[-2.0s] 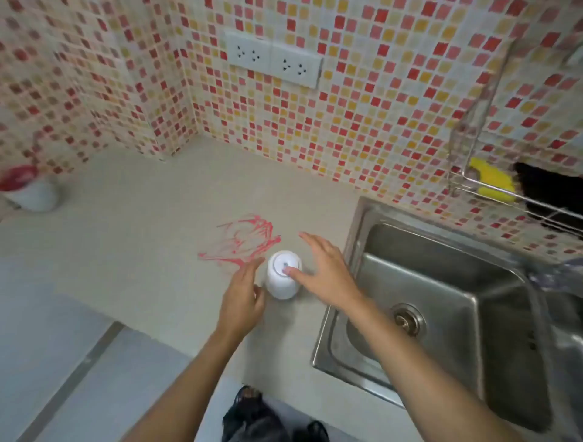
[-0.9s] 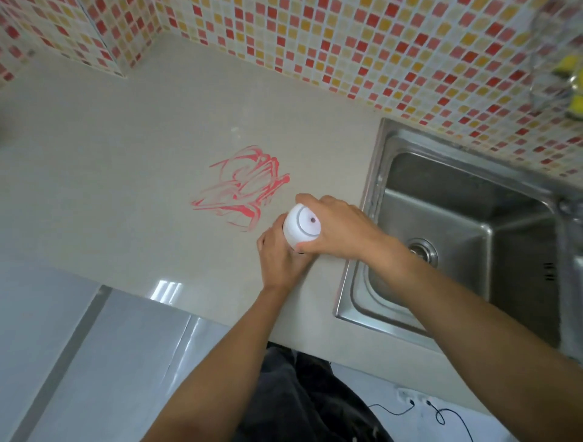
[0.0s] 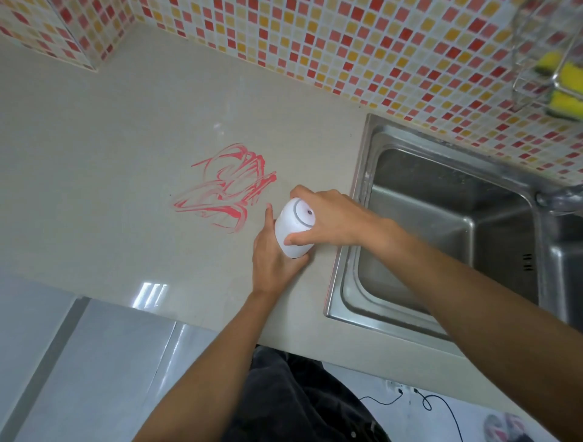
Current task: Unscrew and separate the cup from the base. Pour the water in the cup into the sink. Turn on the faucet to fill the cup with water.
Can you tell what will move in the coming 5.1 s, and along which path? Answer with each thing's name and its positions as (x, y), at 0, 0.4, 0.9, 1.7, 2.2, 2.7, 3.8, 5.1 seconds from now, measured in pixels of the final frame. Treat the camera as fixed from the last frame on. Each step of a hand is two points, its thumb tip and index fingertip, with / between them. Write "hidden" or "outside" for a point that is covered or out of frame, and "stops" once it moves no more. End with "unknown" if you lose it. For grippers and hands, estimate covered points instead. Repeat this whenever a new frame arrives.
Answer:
white cylindrical blender base: (295, 227) (297, 229) (332, 185) (329, 194) (323, 194) stops
clear plastic cup: hidden (293, 255) (298, 233) (288, 225) (305, 252) (404, 270) (430, 261) (558, 217)
chrome faucet handle: (544, 200) (544, 200) (544, 200) (544, 200) (544, 200) (544, 200) (544, 200) (550, 214)
left hand: (313, 246)/(265, 205) (317, 248)/(262, 205) (317, 242)/(284, 214) (302, 245)/(267, 219) (314, 270)/(292, 230) (396, 290)/(402, 250) (394, 277)/(434, 247) (548, 243)/(554, 204)
right hand: (286, 241)/(296, 206) (311, 245)/(285, 207) (341, 209)/(335, 158) (310, 220)/(335, 183) (349, 239)/(377, 205) (453, 310)/(471, 296) (465, 308)/(480, 285) (570, 222)/(579, 206)

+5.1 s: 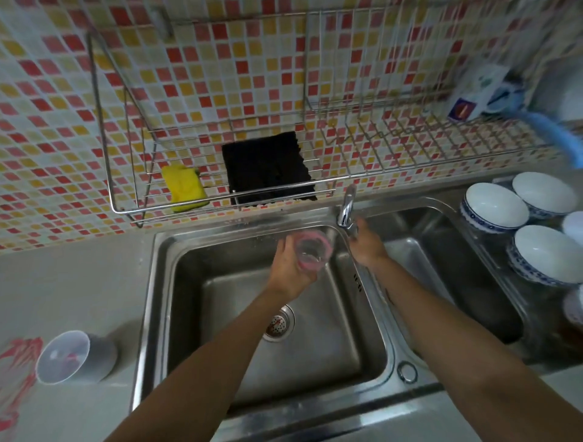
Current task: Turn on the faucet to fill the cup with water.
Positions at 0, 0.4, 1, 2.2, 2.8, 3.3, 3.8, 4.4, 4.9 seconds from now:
clear plastic cup: (312, 251) (330, 248) (330, 247) (333, 247) (313, 270) (294, 305) (263, 289) (229, 313) (163, 284)
left hand: (317, 278)/(304, 241) (346, 281)/(325, 237) (340, 274)/(325, 234) (347, 270)/(326, 231) (316, 290)/(300, 259) (277, 320)/(286, 291) (272, 310)/(283, 291) (227, 349)/(213, 306) (163, 303)/(137, 266)
right hand: (349, 237)/(351, 220) (342, 237)/(342, 228) (338, 227)/(336, 228) (363, 278)/(365, 267) (362, 288)/(363, 270) (358, 283)/(362, 271) (359, 283)/(362, 271) (292, 293)/(284, 277) (161, 188)/(172, 173)

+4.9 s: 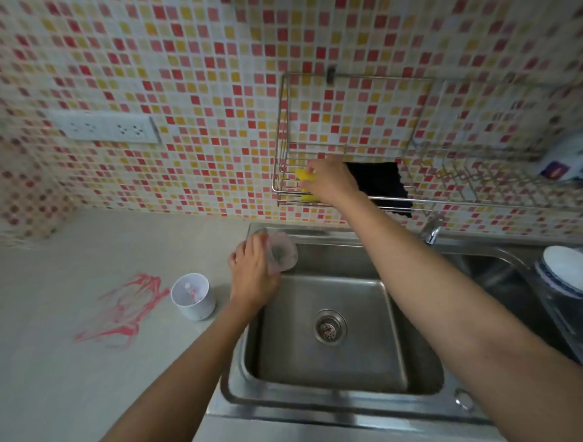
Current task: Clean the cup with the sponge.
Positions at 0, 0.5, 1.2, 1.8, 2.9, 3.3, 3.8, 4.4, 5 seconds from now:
clear plastic cup: (281, 252) (266, 250) (296, 261) (321, 258) (322, 242) (324, 253) (320, 260) (322, 257) (322, 248)
yellow sponge: (307, 183) (310, 172) (304, 272) (332, 266) (328, 259) (336, 255) (336, 283) (337, 264) (337, 258)
left hand: (277, 267)/(267, 234) (260, 269)/(259, 232) (283, 274)/(297, 239) (314, 269)/(325, 234) (332, 269)/(318, 226) (325, 270)/(329, 230) (321, 282)/(328, 245) (321, 278)/(328, 238) (338, 277)/(324, 228)
right hand: (303, 181)/(309, 173) (306, 185)/(304, 156) (308, 280)/(293, 273) (348, 282)/(330, 272) (343, 261)/(329, 254) (353, 263)/(338, 256) (339, 277)/(327, 274) (351, 271)/(337, 266) (343, 262)/(334, 253)

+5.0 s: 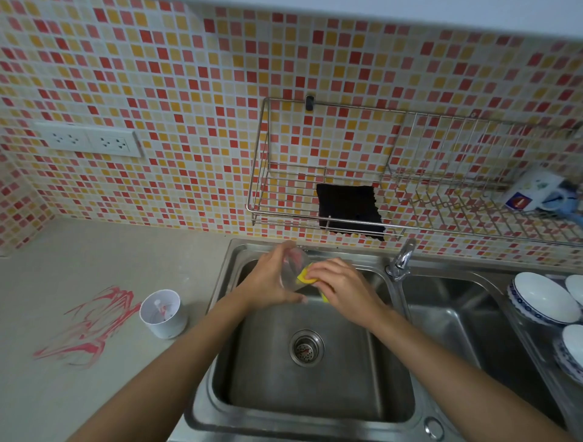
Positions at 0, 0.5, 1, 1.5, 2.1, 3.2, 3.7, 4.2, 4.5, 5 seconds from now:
yellow sponge: (310, 279) (303, 271) (299, 280) (309, 301) (306, 286) (297, 269) (298, 294) (301, 264) (303, 285) (293, 276)
left hand: (308, 299)/(298, 248) (299, 289)/(302, 248) (295, 291)/(304, 251) (293, 299)/(304, 259) (290, 295)/(302, 253) (298, 290)/(300, 251) (287, 290)/(295, 249) (302, 290)/(293, 234) (296, 281)/(294, 237) (292, 287)/(298, 244)
right hand: (314, 284)/(305, 275) (318, 282)/(306, 277) (305, 289)/(294, 282) (308, 294)/(297, 291) (314, 306)/(302, 289) (306, 290)/(296, 285) (296, 293)/(287, 284) (310, 276)/(300, 269) (301, 277)/(289, 272) (303, 287)/(290, 284)

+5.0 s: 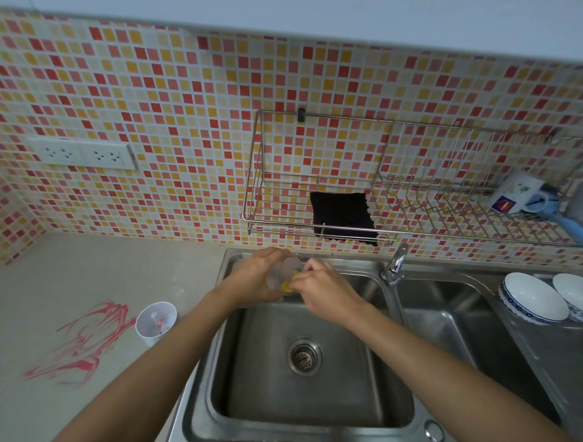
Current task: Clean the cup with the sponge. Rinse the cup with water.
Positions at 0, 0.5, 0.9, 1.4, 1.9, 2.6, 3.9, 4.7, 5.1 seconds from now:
clear plastic cup: (284, 273) (289, 276) (285, 277) (286, 272) (284, 261) (284, 277) (282, 286) (271, 277) (292, 284)
yellow sponge: (290, 283) (298, 270) (295, 284) (301, 276) (299, 279) (291, 272) (300, 307) (288, 213) (292, 215)
left hand: (289, 295)/(294, 252) (296, 296)/(301, 255) (288, 295)/(295, 253) (292, 294)/(293, 248) (291, 283)/(287, 240) (287, 295)/(293, 255) (283, 307)/(287, 265) (278, 297)/(271, 254) (301, 307)/(295, 267)
right hand: (300, 294)/(287, 291) (305, 295)/(299, 293) (303, 292)/(291, 288) (309, 292)/(299, 280) (303, 278)/(291, 273) (306, 285)/(292, 276) (306, 304)/(293, 300) (290, 206)/(284, 205) (313, 222)/(312, 211)

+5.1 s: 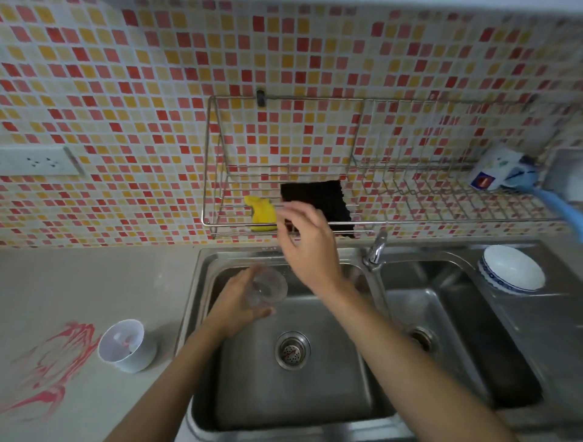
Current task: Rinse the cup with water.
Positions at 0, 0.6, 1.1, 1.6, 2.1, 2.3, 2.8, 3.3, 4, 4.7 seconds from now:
clear plastic cup: (267, 287) (360, 280) (371, 282) (370, 292) (370, 289) (367, 289) (368, 292) (368, 286) (350, 302) (314, 308)
left hand: (278, 311)/(270, 268) (362, 298)/(354, 265) (387, 297)/(363, 269) (385, 307)/(364, 276) (385, 308)/(367, 278) (383, 309)/(363, 277) (383, 310)/(364, 275) (381, 305)/(365, 272) (351, 320)/(344, 285) (316, 337)/(337, 316)
right hand: (280, 223)/(279, 209) (370, 273)/(369, 257) (362, 277)/(357, 273) (364, 276)/(357, 273) (364, 276)/(357, 266) (366, 276)/(359, 268) (377, 258)/(376, 262) (384, 271)/(384, 261) (384, 330)/(382, 309) (385, 329)/(384, 308)

